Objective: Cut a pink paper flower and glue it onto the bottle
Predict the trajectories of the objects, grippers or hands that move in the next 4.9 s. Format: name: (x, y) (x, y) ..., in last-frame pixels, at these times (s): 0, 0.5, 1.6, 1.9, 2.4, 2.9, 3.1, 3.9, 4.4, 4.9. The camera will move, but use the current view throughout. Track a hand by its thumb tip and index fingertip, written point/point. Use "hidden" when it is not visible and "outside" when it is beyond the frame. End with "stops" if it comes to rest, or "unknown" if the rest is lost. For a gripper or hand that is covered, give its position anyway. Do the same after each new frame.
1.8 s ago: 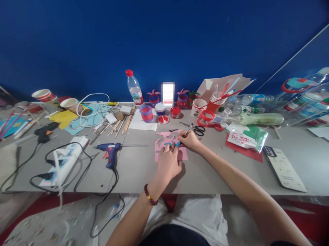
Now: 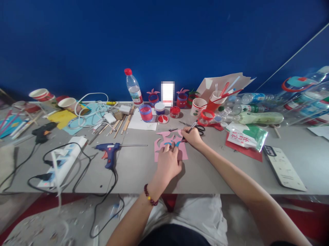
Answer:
black and clear pen: (191, 129) (193, 128) (186, 128) (175, 132) (171, 133) (171, 133) (171, 133) (174, 133) (175, 134) (177, 135)
left hand: (178, 160)/(178, 149) (178, 160)/(178, 148) (186, 158)/(179, 147) (191, 159)/(179, 147) (198, 164)/(181, 147) (199, 165)/(180, 147) (199, 165)/(181, 147) (198, 165)/(181, 146) (189, 158)/(183, 150) (161, 149)/(164, 145)
right hand: (181, 132)/(186, 136) (184, 131)/(186, 135) (174, 126)/(178, 133) (162, 134)/(166, 136) (160, 137)/(167, 141) (161, 138)/(167, 141) (163, 139)/(168, 141) (166, 139)/(171, 141) stops

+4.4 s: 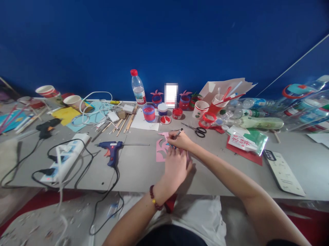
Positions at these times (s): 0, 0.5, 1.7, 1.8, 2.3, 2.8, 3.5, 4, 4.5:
black and clear pen: (177, 135) (179, 136) (181, 139) (182, 140) (184, 141) stops
left hand: (190, 159)/(184, 151) (162, 149)/(165, 145) (165, 150)/(166, 148) (165, 150)/(166, 148) (165, 150)/(166, 148) (164, 150)/(166, 148) (164, 150)/(168, 147) (169, 151)/(173, 150) (163, 149)/(171, 147)
right hand: (168, 140)/(174, 141) (169, 140)/(174, 141) (171, 141)/(178, 143) (172, 141)/(179, 143) (172, 142)/(180, 146) stops

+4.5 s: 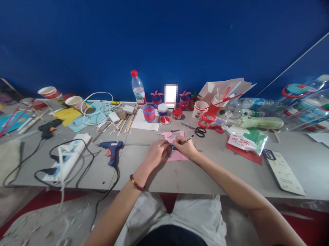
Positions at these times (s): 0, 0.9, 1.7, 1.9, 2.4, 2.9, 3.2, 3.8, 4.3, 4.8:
black and clear pen: (185, 141) (186, 142) (185, 143) (185, 143) (191, 144) (185, 152) (185, 153) (185, 156) stops
left hand: (163, 149)/(172, 147) (164, 149)/(169, 148) (165, 149)/(168, 148) (164, 148)/(168, 146) (165, 149)/(165, 145) (165, 148)/(164, 142) (165, 148)/(167, 143) (165, 148)/(164, 144) (165, 149)/(164, 147) (166, 150)/(167, 147)

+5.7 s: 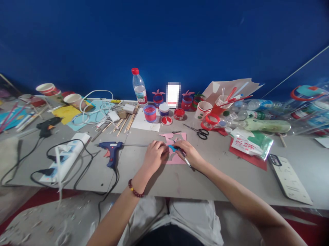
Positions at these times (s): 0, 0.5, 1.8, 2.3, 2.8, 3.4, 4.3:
black and clear pen: (186, 160) (185, 160) (204, 142) (195, 153) (190, 157) stops
left hand: (167, 151)/(168, 150) (167, 151)/(168, 150) (171, 154)/(174, 154) (170, 157)/(174, 153) (170, 156)/(175, 152) stops
right hand: (176, 151)/(171, 146) (175, 151)/(171, 146) (189, 137)/(184, 135) (189, 150)/(186, 144) (185, 154)/(182, 147) stops

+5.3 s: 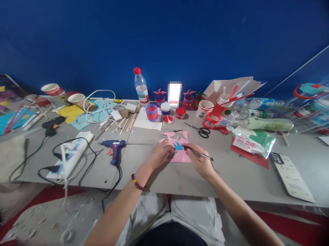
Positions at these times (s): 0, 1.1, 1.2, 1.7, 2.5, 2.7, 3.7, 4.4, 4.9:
black and clear pen: (199, 153) (188, 159) (188, 159) (190, 158) (196, 153) (196, 152) (200, 150) (198, 151) (185, 153)
blue paper flower template: (178, 147) (179, 147) (179, 147) (179, 147) (179, 147) (179, 147) (179, 148) (179, 150) (169, 139)
left hand: (168, 150)/(175, 152) (169, 152)/(174, 153) (169, 152)/(174, 153) (169, 153)/(175, 152) (171, 154)/(176, 152) (170, 153)/(176, 152) (175, 158)/(180, 155) (174, 152)/(176, 147) (163, 144)/(165, 141)
right hand: (188, 150)/(183, 146) (182, 157)/(178, 155) (182, 157)/(178, 154) (183, 156)/(179, 154) (188, 153)/(185, 152) (188, 153)/(186, 152) (191, 148)/(189, 147) (191, 148)/(189, 146) (191, 150)/(184, 143)

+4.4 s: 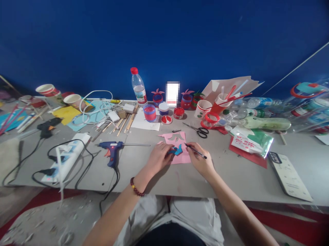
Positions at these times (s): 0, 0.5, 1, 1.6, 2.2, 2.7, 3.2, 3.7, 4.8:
black and clear pen: (196, 152) (184, 154) (171, 146) (168, 140) (169, 143) (168, 146) (168, 142) (165, 141) (165, 146)
blue paper flower template: (177, 150) (167, 140) (171, 142) (176, 144) (150, 124) (142, 126) stops
black pen cap: (176, 131) (176, 131) (176, 131) (176, 131) hidden hidden hidden (181, 123) (171, 140)
left hand: (172, 153)/(175, 148) (162, 145)/(163, 142) (165, 146)/(167, 146) (170, 152)/(173, 152) (165, 149)/(166, 150) (167, 149)/(164, 152) (166, 149)/(164, 151) (162, 146)/(162, 147) (165, 147)/(165, 154)
right hand: (189, 149)/(187, 147) (189, 150)/(183, 144) (184, 148)/(180, 146) (180, 138)/(178, 144) (155, 123)/(156, 122) unknown

